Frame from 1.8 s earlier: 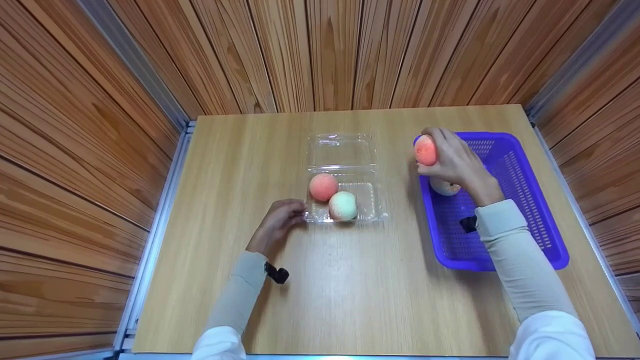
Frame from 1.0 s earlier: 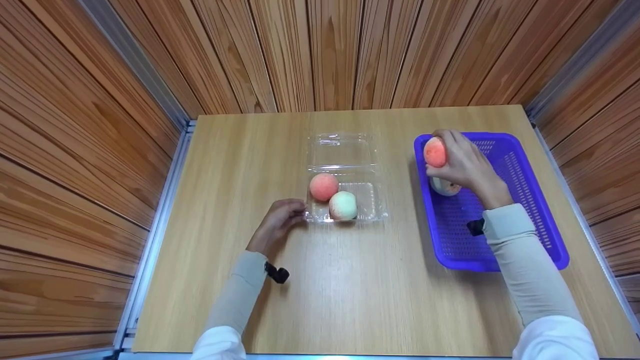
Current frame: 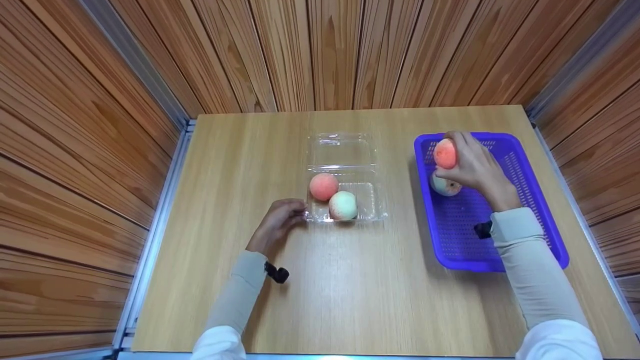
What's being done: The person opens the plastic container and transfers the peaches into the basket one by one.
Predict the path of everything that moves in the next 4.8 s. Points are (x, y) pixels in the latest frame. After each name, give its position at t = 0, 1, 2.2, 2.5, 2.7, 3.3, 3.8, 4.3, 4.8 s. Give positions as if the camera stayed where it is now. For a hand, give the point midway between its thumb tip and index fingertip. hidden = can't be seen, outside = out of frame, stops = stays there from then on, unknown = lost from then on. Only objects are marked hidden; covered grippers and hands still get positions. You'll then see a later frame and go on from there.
red-orange peach: (447, 154) (455, 156) (463, 157) (465, 157) (466, 158) (475, 158) (480, 160) (480, 163) (480, 166)
right hand: (447, 155) (453, 158) (461, 159) (464, 160) (466, 160) (474, 159) (478, 161) stops

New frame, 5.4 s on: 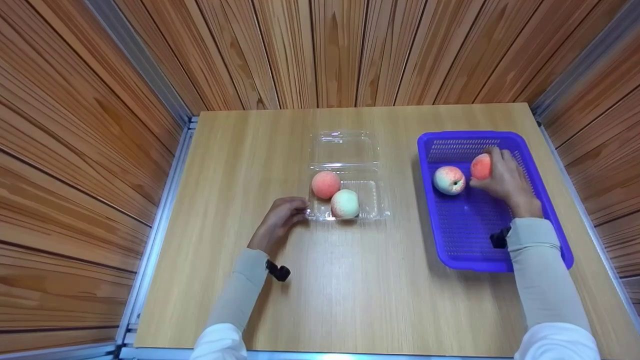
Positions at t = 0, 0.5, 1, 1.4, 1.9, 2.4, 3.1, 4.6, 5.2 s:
right hand: (482, 168) (480, 171) (478, 176) (477, 177) (476, 178) (476, 179) (476, 175) (425, 163) (398, 168)

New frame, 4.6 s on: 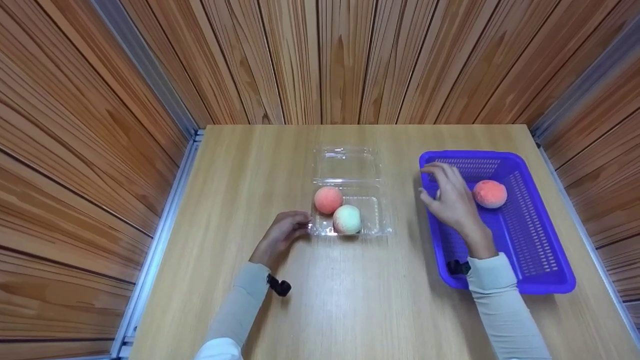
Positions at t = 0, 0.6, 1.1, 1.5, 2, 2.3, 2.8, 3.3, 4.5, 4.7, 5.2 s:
right hand: (427, 181) (401, 185) (385, 188) (375, 192) (365, 198) (359, 200) (353, 205) (348, 210) (345, 214) stops

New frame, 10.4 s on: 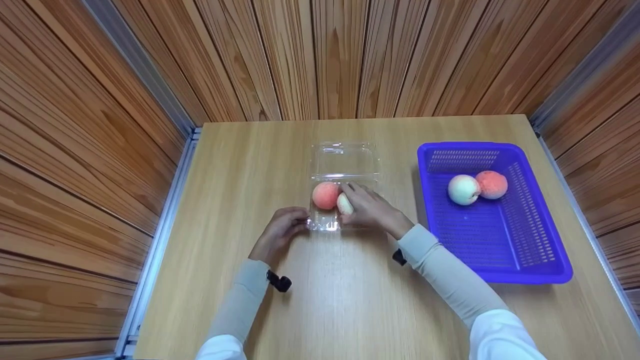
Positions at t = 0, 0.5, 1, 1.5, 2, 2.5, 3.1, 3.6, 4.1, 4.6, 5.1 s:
pale green-pink peach: (347, 204) (346, 203) (345, 203) (347, 202) (349, 200) (350, 199) (353, 198) (355, 196) (358, 194) (361, 193) (366, 190)
right hand: (344, 204) (344, 202) (342, 204) (343, 202) (346, 203) (347, 203) (350, 201) (351, 199) (354, 197) (358, 195) (364, 193)

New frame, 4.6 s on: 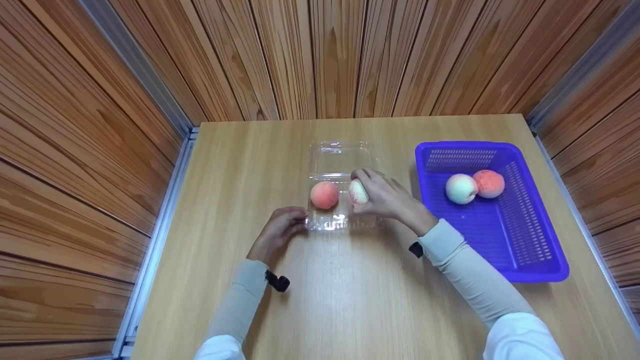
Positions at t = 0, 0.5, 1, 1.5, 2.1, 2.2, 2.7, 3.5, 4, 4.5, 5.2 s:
pale green-pink peach: (359, 192) (364, 189) (370, 187) (374, 186) (380, 184) (381, 184) (386, 183) (394, 180) (399, 178) (402, 179) (410, 176)
right hand: (356, 194) (362, 192) (367, 191) (372, 188) (377, 187) (378, 187) (382, 185) (391, 182) (396, 180) (400, 179) (407, 177)

